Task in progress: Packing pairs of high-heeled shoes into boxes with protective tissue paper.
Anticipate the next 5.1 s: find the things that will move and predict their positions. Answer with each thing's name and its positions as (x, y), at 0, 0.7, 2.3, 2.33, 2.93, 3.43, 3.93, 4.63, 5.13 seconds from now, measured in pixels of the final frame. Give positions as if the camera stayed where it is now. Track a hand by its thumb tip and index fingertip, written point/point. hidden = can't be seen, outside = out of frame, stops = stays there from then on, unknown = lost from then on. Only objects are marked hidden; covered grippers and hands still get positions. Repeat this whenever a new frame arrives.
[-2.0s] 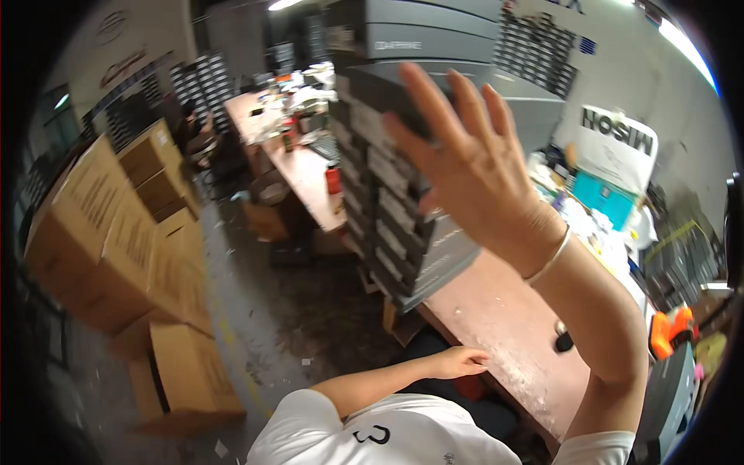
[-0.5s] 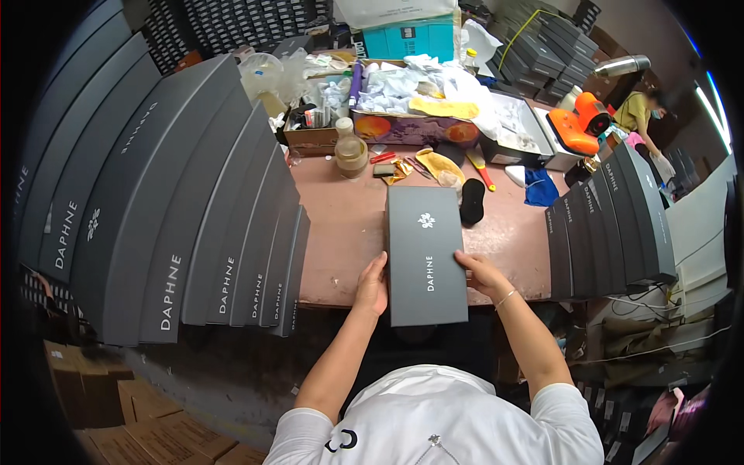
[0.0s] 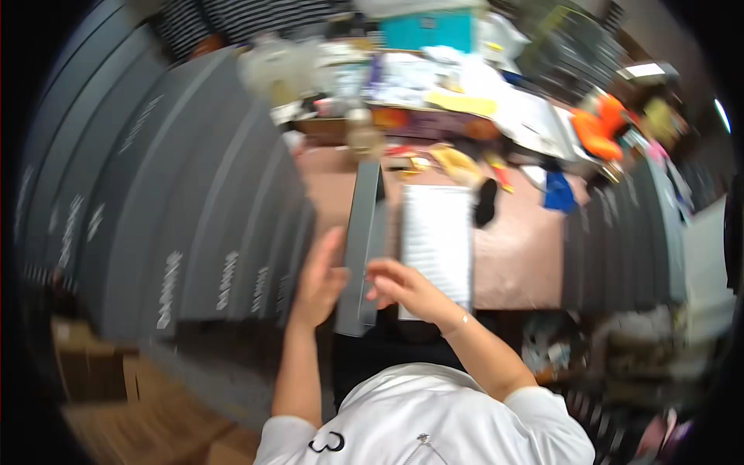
gray shoebox lid: (363, 248) (334, 274) stops
black high-heeled shoe: hidden hidden (442, 242) (439, 241) (393, 250) (406, 251) (440, 244) (412, 251) (417, 275)
white shoe bag: hidden hidden (438, 242) (436, 240) (389, 250) (401, 255) (437, 246) (401, 270) (396, 276)
white ribbed foam wrapping sheet: (436, 250) (436, 250) (388, 244) (388, 245) (402, 256) stops
left hand: (344, 273)/(334, 234) (308, 324)/(307, 321) (421, 267)/(407, 246) (420, 267)/(407, 245) (361, 252)/(381, 238) (365, 233)/(392, 214) (430, 271)/(430, 255) (376, 266)/(386, 248) (337, 249)/(362, 241)
right hand: (386, 280)/(388, 256) (454, 264)/(452, 249) (454, 270)/(454, 265) (460, 267)/(457, 262) (432, 295)/(422, 285) (471, 302)/(471, 269) (471, 286)/(469, 268) (441, 313)/(431, 304) (472, 290)/(475, 255)

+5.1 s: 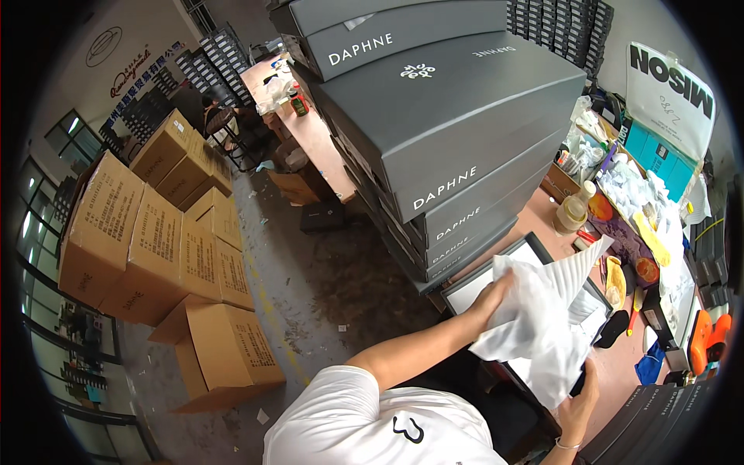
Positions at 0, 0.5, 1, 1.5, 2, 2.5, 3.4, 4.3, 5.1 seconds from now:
black high-heeled shoe: (546, 337) (606, 340) (562, 340) (510, 395) (541, 363) (527, 376) (521, 338) (527, 350) (528, 337)
white shoe bag: (535, 325) (530, 293) (503, 283) stops
left hand: (513, 271)/(530, 280) (525, 286)/(526, 282) (540, 302)/(548, 270) (551, 373)/(538, 399) (540, 329)/(552, 345) (526, 335)/(541, 350) (514, 311)/(534, 331) (528, 322)/(533, 330) (524, 315)/(525, 308)
right hand: (566, 380)/(590, 355) (602, 379)/(606, 370) (571, 378)/(582, 357) (547, 414)/(563, 378) (545, 359)/(556, 339) (540, 348)/(545, 338) (564, 351)/(567, 349) (531, 342)/(536, 337) (535, 311)/(527, 308)

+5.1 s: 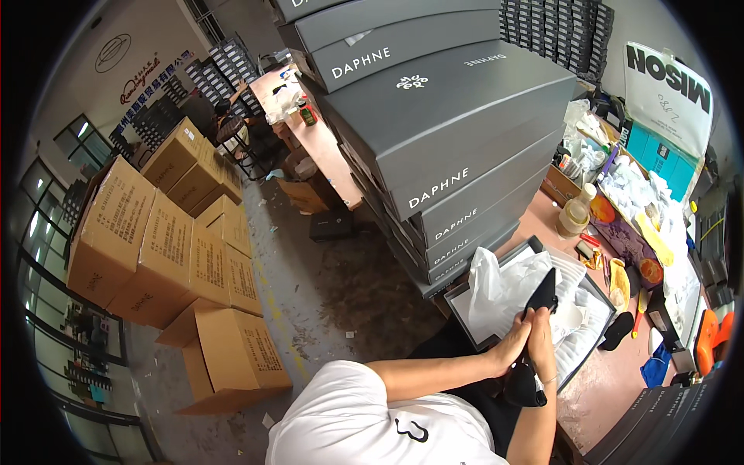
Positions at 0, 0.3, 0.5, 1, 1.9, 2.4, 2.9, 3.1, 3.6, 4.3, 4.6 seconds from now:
black high-heeled shoe: (531, 339) (524, 329) (522, 331) (520, 351) (526, 331) (525, 353) (544, 361) (528, 362) (502, 365) (498, 373) (510, 354)
white toe insert card: hidden hidden (574, 316) (574, 316) (574, 316) (574, 316) (574, 316) (574, 316) (574, 316) (577, 311) (556, 358)
left hand: (527, 316)/(529, 311) (513, 308)/(529, 327) (517, 296)/(537, 327) (520, 314)/(538, 341) (519, 303)/(539, 322) (523, 318)/(531, 325) (547, 312)/(547, 309) (557, 305)/(560, 301) (528, 317)/(535, 315) (498, 336)/(520, 354) (505, 318)/(529, 339)
right hand: (537, 312)/(530, 310) (521, 345)/(517, 335) (540, 336)/(550, 326) (537, 336)/(543, 320) (541, 343)/(539, 330) (528, 345)/(528, 330) (545, 328)/(546, 320) (531, 336)/(538, 315) (476, 372)/(497, 348) (586, 321)/(587, 322) (569, 359)/(570, 349)

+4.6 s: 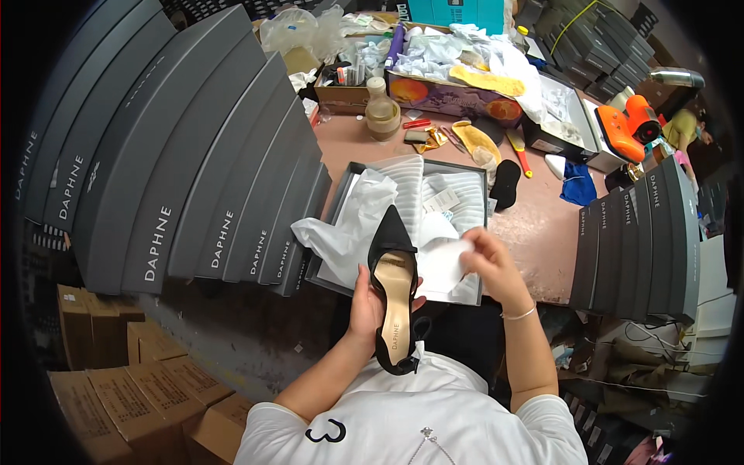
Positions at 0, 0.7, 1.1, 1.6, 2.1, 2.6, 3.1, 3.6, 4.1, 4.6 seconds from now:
black high-heeled shoe: (395, 291) (394, 291) (398, 300) (364, 295) (394, 320) (397, 328) stops
white toe insert card: (444, 263) (405, 286) (391, 286) (359, 274) (398, 299) (403, 318) (404, 315) (404, 315) (403, 310) hidden
white foam toe pad: (436, 230) (436, 230) (436, 230) (436, 230) (407, 225) (383, 245) (384, 243) (382, 243) (383, 243) (389, 238)
left hand: (361, 265)/(404, 263) (373, 273)/(391, 260) (384, 279)/(397, 266) (368, 277)/(384, 276) (405, 314)/(414, 294) (385, 329)/(393, 316) (385, 326)/(398, 316) (390, 324)/(398, 320) (394, 331)/(400, 326) (400, 312)/(423, 310)
right hand: (459, 255)/(453, 243) (418, 287)/(409, 276) (403, 306)/(398, 291) (465, 251)/(467, 232) (411, 224)/(400, 221) (385, 242)/(373, 246) (385, 241)/(374, 246) (384, 240)/(373, 245) (384, 240)/(374, 246) (398, 233)/(390, 238)

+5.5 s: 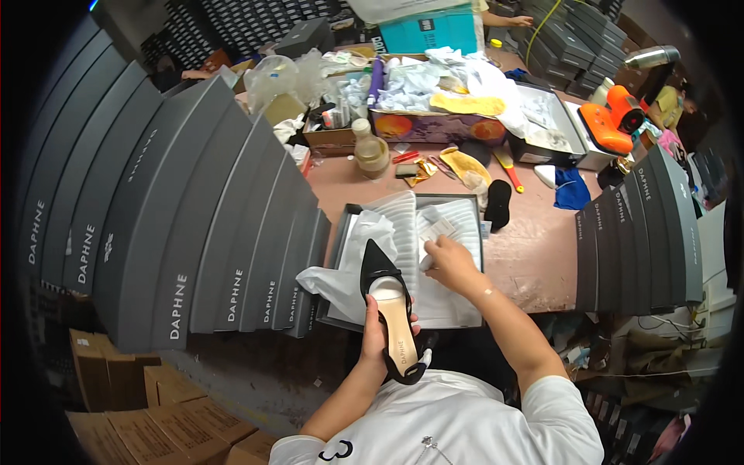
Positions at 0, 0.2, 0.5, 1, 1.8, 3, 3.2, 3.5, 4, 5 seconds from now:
black high-heeled shoe: (392, 312) (401, 312) (412, 317) (389, 303) (493, 266) (556, 255) stops
white ribbed foam wrapping sheet: (428, 253) (428, 253) (428, 253) (428, 253) (428, 253) (434, 253) (445, 245) (467, 246) (477, 258) (457, 273)
crumpled white tissue stuffing: (432, 258) (403, 296) (409, 294) hidden hidden hidden hidden hidden hidden hidden
left hand: (364, 295)/(407, 298) (374, 295)/(412, 300) (396, 301)/(422, 308) (360, 299)/(414, 297) (435, 276)/(431, 252) (436, 269)/(434, 264) (428, 285)/(424, 284) (447, 297)/(444, 277) (479, 304)/(484, 283) (418, 265)/(405, 243)
right hand: (428, 274)/(427, 255) (413, 304)/(416, 288) (413, 300)/(422, 276) (412, 306)/(427, 239) (529, 305)/(513, 284) (462, 260)/(462, 250) (491, 252)/(488, 244) (499, 265)/(498, 253) (475, 276)/(485, 242) (454, 251)/(460, 220)

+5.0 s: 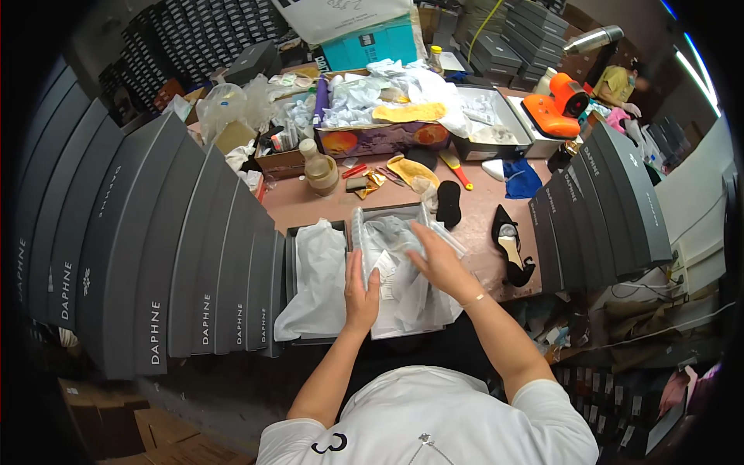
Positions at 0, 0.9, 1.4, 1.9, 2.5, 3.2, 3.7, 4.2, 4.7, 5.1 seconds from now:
black high-heeled shoe: (399, 258) (364, 264) (380, 251) (392, 217) (389, 324) (367, 310) (361, 295) (342, 299) (372, 330) (357, 338)
white shoe bag: (399, 267) (361, 262) (349, 231) (343, 183) (293, 217) stops
crumpled white tissue stuffing: hidden hidden hidden hidden (413, 310) (360, 307) (356, 282) (389, 251) (397, 247) (397, 247)
left hand: (379, 272)/(364, 254) (364, 276)/(360, 253) (252, 159)/(275, 159) (236, 117)/(259, 122) (364, 274)/(390, 292) (326, 308)/(347, 293) (327, 292)/(362, 288) (307, 298)/(345, 292) (320, 283)/(339, 280) (312, 295)/(321, 283)
right hand: (413, 255)/(415, 225) (401, 322)/(403, 280) (419, 322)/(427, 279) (460, 267)/(456, 232) (449, 284)/(431, 267) (361, 327)/(363, 293) (374, 293)/(371, 281) (388, 282)/(390, 259) (333, 322)/(336, 304) (316, 330)/(330, 324)

